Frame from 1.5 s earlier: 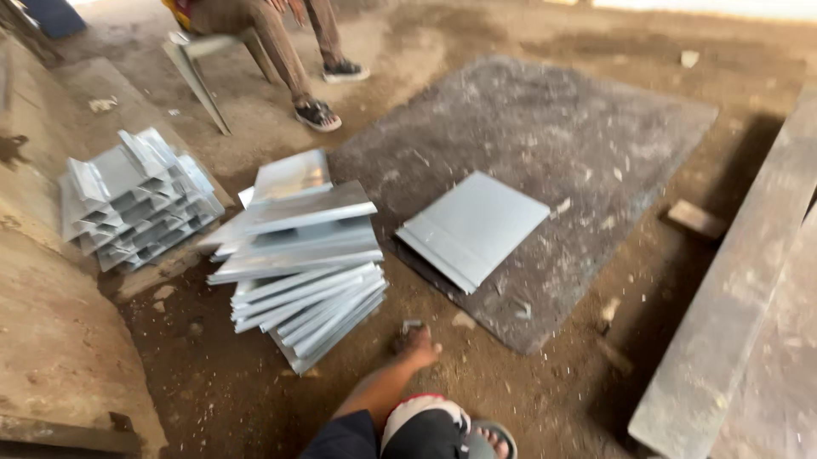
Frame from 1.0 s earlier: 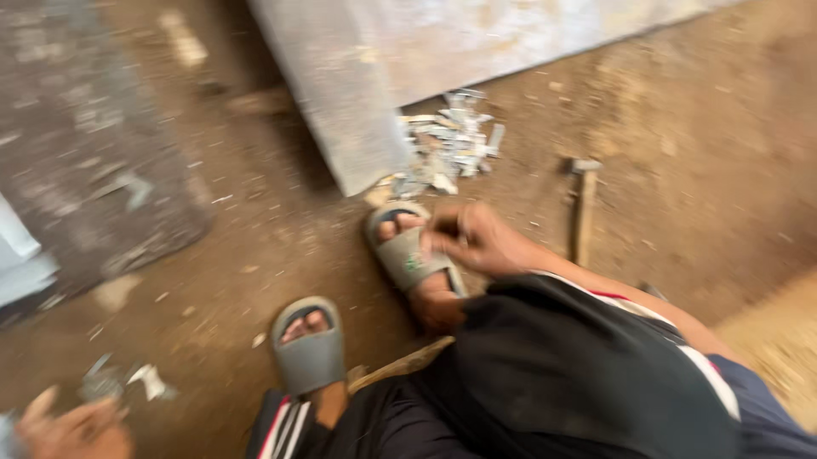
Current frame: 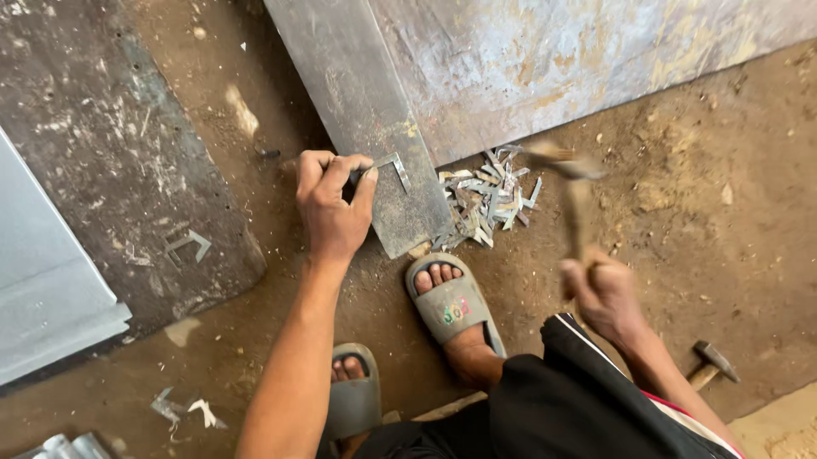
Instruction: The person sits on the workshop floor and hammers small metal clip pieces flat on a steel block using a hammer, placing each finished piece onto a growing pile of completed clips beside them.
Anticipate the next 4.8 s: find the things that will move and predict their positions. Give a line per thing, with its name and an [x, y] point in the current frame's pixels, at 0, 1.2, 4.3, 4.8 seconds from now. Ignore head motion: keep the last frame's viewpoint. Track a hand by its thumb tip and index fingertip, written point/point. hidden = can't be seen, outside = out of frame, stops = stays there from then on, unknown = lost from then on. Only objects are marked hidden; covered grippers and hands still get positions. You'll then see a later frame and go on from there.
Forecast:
wooden-handled hammer: [577, 217] [465, 197] hidden [464, 148]
gray L-shaped metal clip: [394, 164] [382, 148] hidden hidden
gray L-shaped metal clip: [165, 404] [165, 404] [163, 399] [181, 343]
left hand: [369, 168]/[361, 157] [358, 154]/[362, 149] [189, 392]/[151, 396] [172, 343]/[155, 329]
right hand: [564, 259]/[570, 272] [502, 248]/[518, 259] unknown

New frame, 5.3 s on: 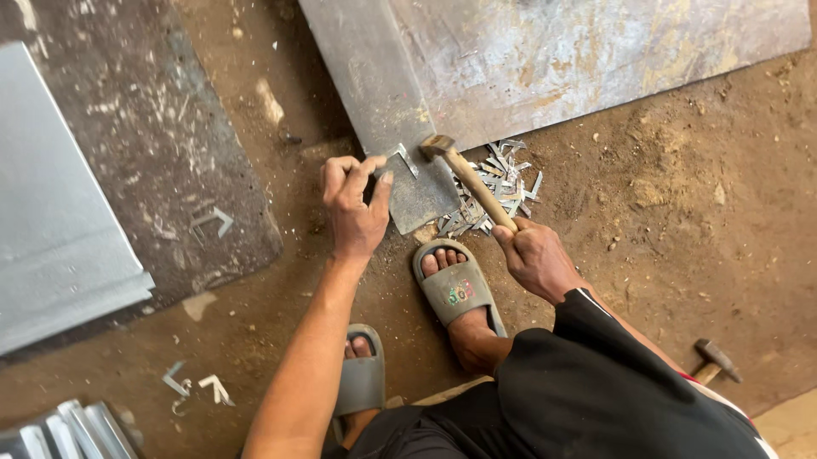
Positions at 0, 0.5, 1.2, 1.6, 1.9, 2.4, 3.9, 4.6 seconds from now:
wooden-handled hammer: [475, 186] [452, 176] [485, 193] [480, 187] [479, 188] [458, 165] [464, 156] [459, 162]
left hand: [390, 171]/[383, 158] [379, 155]/[372, 158] [382, 160]/[383, 152] [391, 170]/[381, 150] [392, 184]/[382, 187] [392, 181]/[379, 184] [232, 389]/[218, 395] [227, 394]/[215, 400]
right hand: [495, 229]/[510, 247] [483, 216]/[495, 229] [511, 238]/[523, 249] [511, 230]/[515, 237] [508, 222]/[511, 227] [491, 208]/[502, 219] [474, 201]/[491, 219] [457, 193]/[475, 210]

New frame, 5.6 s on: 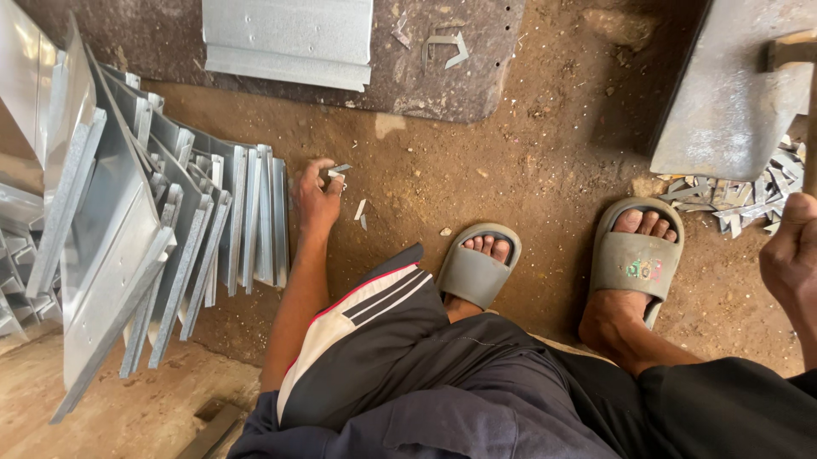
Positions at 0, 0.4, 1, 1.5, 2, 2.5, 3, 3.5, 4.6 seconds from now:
wooden-handled hammer: [809, 128] outside [796, 135] [786, 148] [781, 185] [780, 164] outside [809, 155] [810, 178]
gray L-shaped metal clip: [337, 170] [333, 157] [387, 113] [792, 58] [772, 63] [742, 79] [768, 78] [744, 70] [732, 76]
shiny pale L-shaped metal clip: [340, 185] [344, 176] [399, 125] [431, 136] stops
thin curled metal sliver: [339, 194] [341, 193] [399, 156] [415, 157] stops
left hand: [339, 179]/[328, 165] [335, 163]/[328, 162] [379, 119]/[391, 102] [751, 94]/[774, 92] [698, 86]/[694, 79] [700, 87]/[693, 82] [714, 74]/[720, 50] [701, 70]/[690, 63] [694, 68]/[700, 58]
right hand: [766, 170]/[760, 205] [782, 180]/[772, 216] [775, 194]/[773, 231] [773, 216]/[774, 243] [784, 258]/[781, 271] [793, 236]/[788, 254] outside/[814, 248] [798, 228]/[785, 251] [814, 251]/[798, 260]

